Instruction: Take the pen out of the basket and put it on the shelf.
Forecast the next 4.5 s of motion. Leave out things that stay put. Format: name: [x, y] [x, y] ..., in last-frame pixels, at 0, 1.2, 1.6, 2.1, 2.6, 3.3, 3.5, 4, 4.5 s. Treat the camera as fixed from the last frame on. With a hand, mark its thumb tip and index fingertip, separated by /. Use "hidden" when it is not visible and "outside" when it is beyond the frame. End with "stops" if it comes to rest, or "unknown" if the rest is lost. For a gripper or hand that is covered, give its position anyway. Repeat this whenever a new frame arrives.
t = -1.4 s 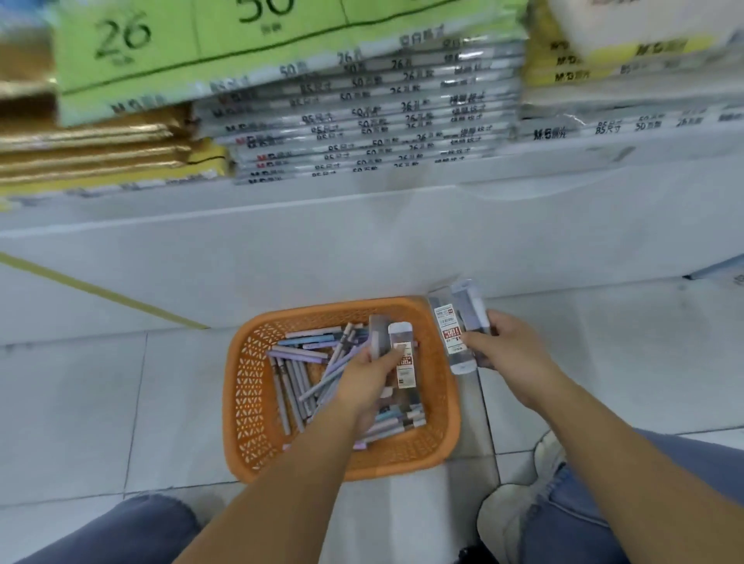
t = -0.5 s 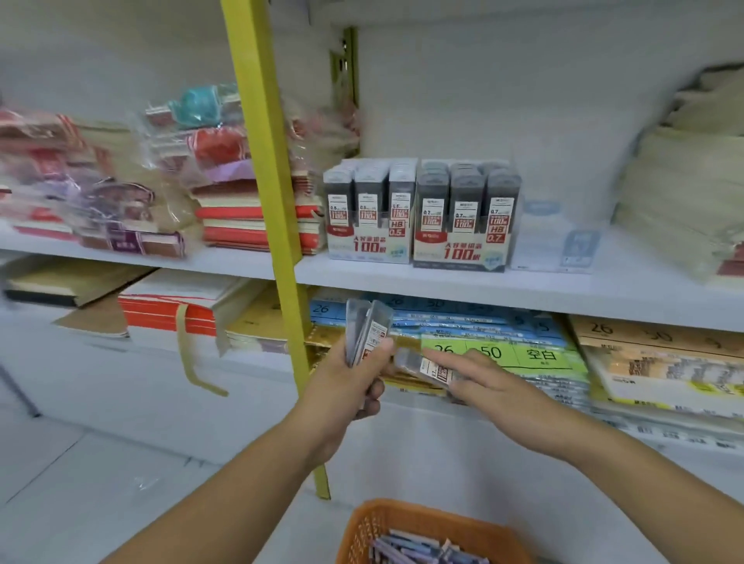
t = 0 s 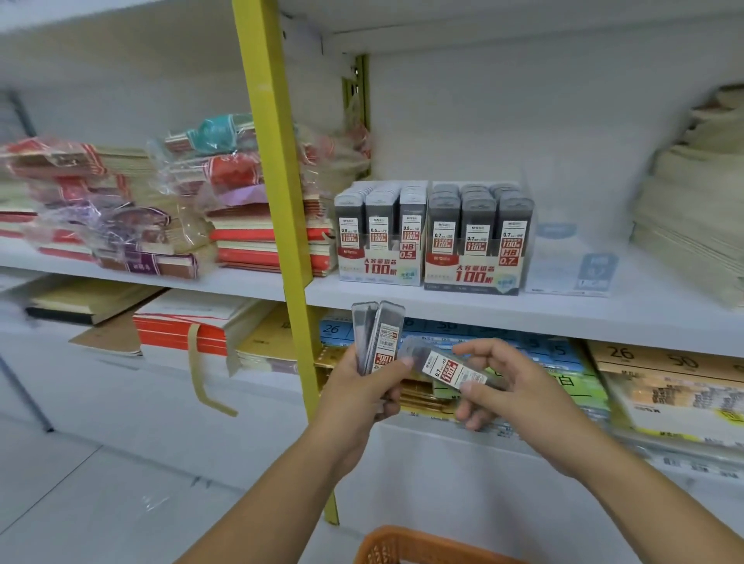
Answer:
dark pencil lead case: [448, 370] [472, 211] hidden hidden hidden hidden hidden hidden hidden
clear pencil lead case: [386, 340] [388, 300] [402, 308] [445, 333] [430, 317] [417, 198] hidden hidden hidden
clear pencil lead case: hidden hidden [385, 294] [390, 325] [368, 310] [340, 293] [341, 293] [390, 288] [408, 198]
clear pencil lead case: [364, 337] [359, 287] [370, 298] [371, 317] [350, 300] [315, 279] [317, 279] [353, 296] [345, 292]
left hand: [410, 362]/[401, 347] [394, 289]/[390, 275] [413, 306]/[410, 288] [415, 316]/[408, 308] [379, 295]/[383, 290] [344, 276]/[347, 261] [345, 275]/[352, 260] [382, 300]/[386, 278] [352, 287]/[368, 280]
right hand: [458, 384]/[449, 352] [449, 223]/[449, 190] [434, 272]/[425, 239] [461, 333]/[452, 309] [424, 319]/[414, 250] [401, 204]/[402, 189] [396, 181]/[390, 177] [406, 259]/[397, 236] [412, 178]/[409, 159]

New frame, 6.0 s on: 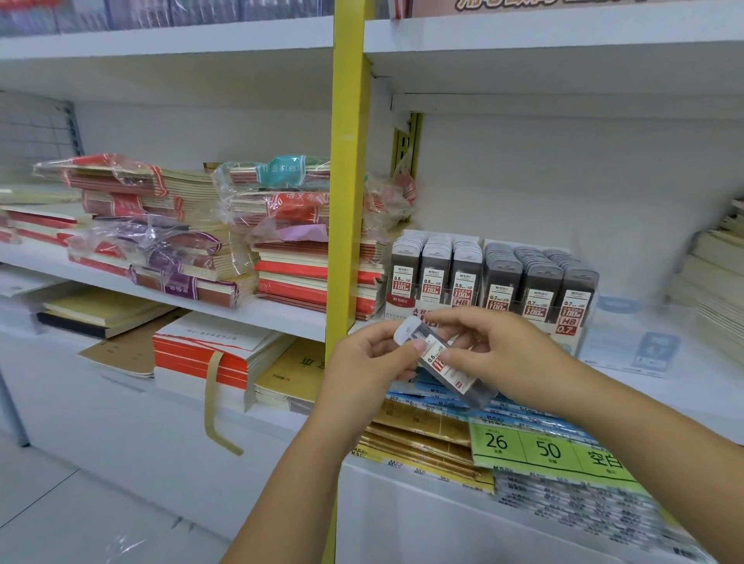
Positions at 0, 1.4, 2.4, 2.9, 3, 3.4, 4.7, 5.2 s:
grey pen: hidden hidden hidden hidden hidden outside [720, 278] [590, 252]
purple pen: hidden hidden hidden outside outside outside [546, 308] [542, 214]
left hand: [420, 337]/[423, 323] outside/[398, 553] outside outside outside outside [572, 339]/[575, 354] [577, 235]/[558, 251]
right hand: [437, 350]/[416, 308] [478, 550]/[462, 531] outside outside outside outside outside [597, 234]/[605, 211]

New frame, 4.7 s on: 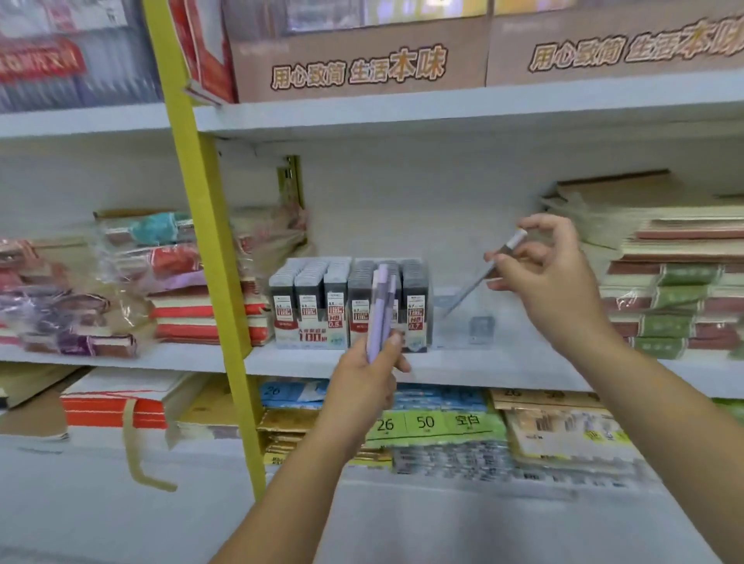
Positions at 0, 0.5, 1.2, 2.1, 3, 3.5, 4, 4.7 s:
grey pen: [482, 274] [435, 254] [433, 266] [434, 255] hidden hidden hidden hidden
white pen: hidden hidden hidden [458, 227] [432, 270] [433, 265] stops
purple pen: hidden [382, 232] [390, 236] [392, 241] [393, 247] [415, 241] [449, 245] [440, 261]
pale blue-white pen: hidden hidden hidden [385, 243] [384, 247] [405, 244] [390, 247] [383, 250]
pale pink pen: hidden [368, 223] [372, 231] [379, 243] [377, 248] [396, 246] [383, 249] [377, 251]
purple pen: [378, 314] [367, 240] [374, 242] [369, 243] [366, 249] [382, 246] [370, 251] [363, 252]
left hand: [396, 335]/[403, 345] [386, 257]/[391, 265] [391, 261]/[399, 264] [385, 267]/[398, 268] [384, 272]/[396, 272] [409, 270]/[419, 272] [387, 271]/[400, 271] [380, 272]/[396, 274]
right hand: [498, 256]/[520, 227] [437, 239]/[437, 222] [435, 246]/[431, 235] [481, 176]/[490, 171] [433, 257]/[432, 249] [417, 235]/[414, 216] [451, 229]/[450, 221] [436, 251]/[442, 240]

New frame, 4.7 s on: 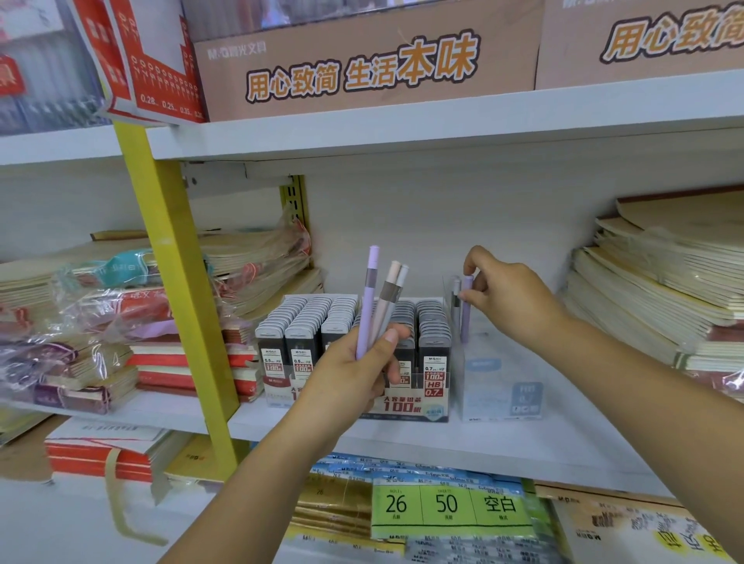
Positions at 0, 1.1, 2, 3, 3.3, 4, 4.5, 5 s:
pale blue-white pen: [393, 299] [411, 314] [469, 301] hidden hidden hidden hidden hidden
pale pink pen: [385, 300] [400, 316] [400, 307] [450, 309] [507, 274] [479, 309] stops
purple pen: [367, 302] [380, 316] [388, 314] [433, 317] [405, 314] [398, 319] [398, 318] [406, 316]
left hand: [388, 328]/[409, 331] [407, 343]/[422, 342] [396, 332]/[411, 340] [434, 338]/[457, 339] [408, 330]/[432, 331] [403, 334]/[424, 334] [401, 334]/[424, 335] [409, 331]/[434, 337]
right hand: [461, 290]/[470, 277] [503, 378]/[499, 341] [465, 288]/[471, 275] [448, 295]/[443, 274] [508, 253]/[522, 231] [474, 294]/[481, 277] [480, 288]/[481, 274] [486, 268]/[474, 253]

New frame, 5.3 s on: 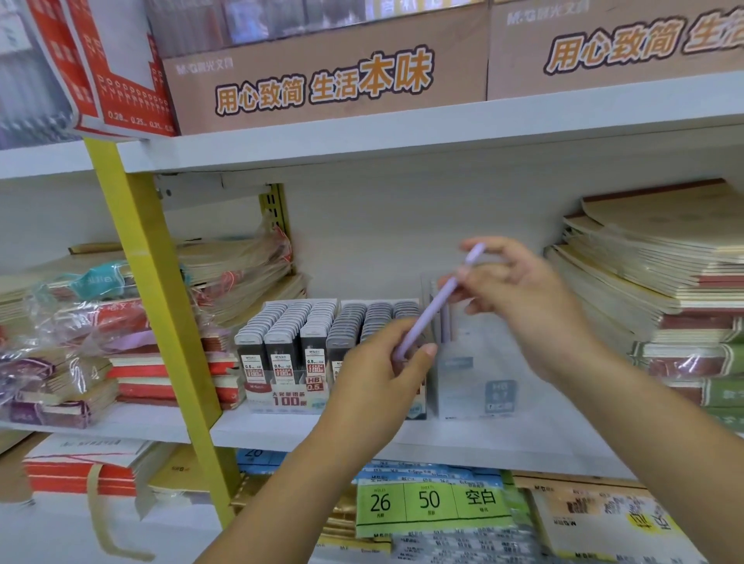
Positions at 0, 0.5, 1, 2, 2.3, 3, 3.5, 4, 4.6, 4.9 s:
purple pen: [439, 301] [454, 308] [447, 312] hidden hidden hidden hidden hidden [446, 313] [446, 313]
grey pen: hidden hidden hidden hidden hidden hidden hidden hidden outside [453, 522]
light blue pen: hidden hidden hidden hidden hidden hidden outside outside outside [426, 542]
pale pink pen: hidden hidden hidden hidden hidden hidden hidden hidden outside [415, 502]
bunch of grey pens: hidden hidden hidden outside outside outside outside outside outside [388, 519]
left hand: [429, 343]/[432, 333] [422, 377]/[431, 350] [421, 377]/[430, 350] outside outside outside outside outside outside [419, 551]/[422, 537]
right hand: [460, 265]/[462, 243] [454, 296]/[452, 286] [446, 297]/[444, 283] outside outside outside outside outside outside [448, 522]/[455, 487]

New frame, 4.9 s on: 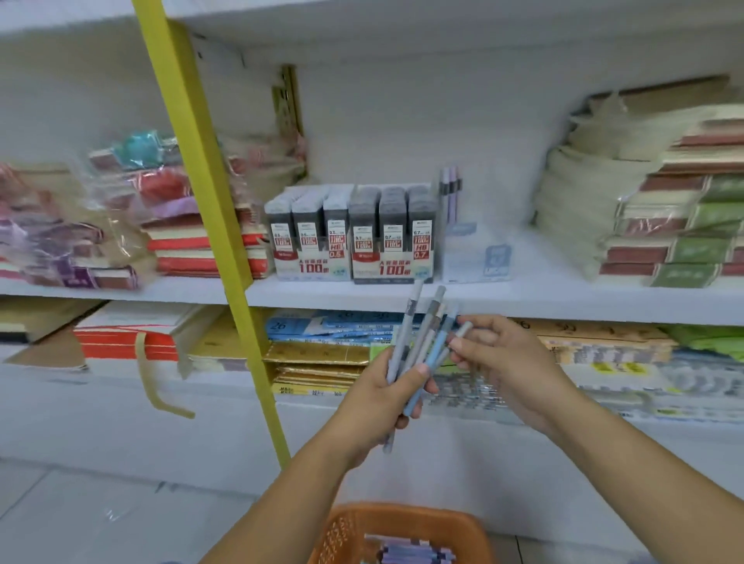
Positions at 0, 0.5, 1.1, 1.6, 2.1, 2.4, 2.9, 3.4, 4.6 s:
grey pen: [453, 344] [500, 166] [463, 171] [472, 181] stops
light blue pen: [431, 358] [454, 192] [412, 187] [415, 188] [423, 183] [448, 178] [482, 182] [476, 189] [477, 190]
pale pink pen: [423, 331] [439, 190] [407, 158] [406, 163] [411, 161] [425, 166] [413, 170] [410, 172] [475, 177]
bunch of grey pens: [401, 343] [414, 189] [393, 161] [390, 167] [386, 164] [406, 172] [399, 176] [395, 178] [389, 184]
left hand: [425, 361]/[428, 357] [432, 212]/[439, 208] [408, 180]/[406, 182] [402, 186]/[403, 181] [411, 182]/[409, 186] [421, 192]/[420, 191] [409, 195]/[410, 204] [407, 197]/[410, 206] [404, 200]/[413, 208]
right hand: [449, 343]/[455, 323] [529, 139]/[539, 123] [459, 171]/[467, 155] [468, 169]/[478, 150] [472, 155]/[467, 141] [467, 141]/[466, 123] [478, 165]/[480, 149] [471, 174]/[479, 159] [476, 161]/[478, 150]

